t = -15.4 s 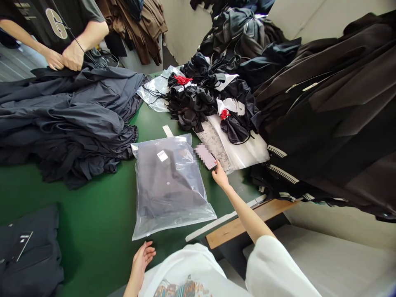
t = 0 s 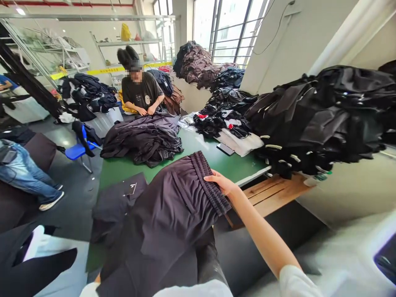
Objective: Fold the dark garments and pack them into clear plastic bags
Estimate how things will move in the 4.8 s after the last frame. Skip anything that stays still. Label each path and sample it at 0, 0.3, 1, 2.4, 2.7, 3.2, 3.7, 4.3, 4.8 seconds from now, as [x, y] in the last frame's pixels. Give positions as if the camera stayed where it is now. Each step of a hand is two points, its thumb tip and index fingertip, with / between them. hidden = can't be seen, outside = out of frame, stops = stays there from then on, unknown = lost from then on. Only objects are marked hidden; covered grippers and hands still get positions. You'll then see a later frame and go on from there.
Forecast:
dark elastic-waist trousers: [164, 221] [200, 181] [207, 161] [209, 163] [206, 164] [204, 167] [239, 145] [216, 173] [212, 162]
right hand: [204, 181]/[201, 174] [217, 172]/[217, 171] [224, 164]/[221, 162] [221, 160]/[218, 158] [224, 161]/[223, 164] [221, 164]/[220, 166] [240, 133]/[253, 127] [215, 178]/[213, 173] [211, 162]/[211, 158]

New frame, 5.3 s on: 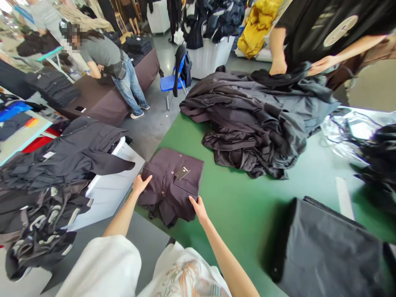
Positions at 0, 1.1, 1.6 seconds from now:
left hand: [151, 176]/[142, 175] [153, 182]/[148, 179] [150, 181]/[153, 182]
right hand: [192, 197]/[194, 195] [199, 174]/[205, 176] [189, 198]/[190, 198]

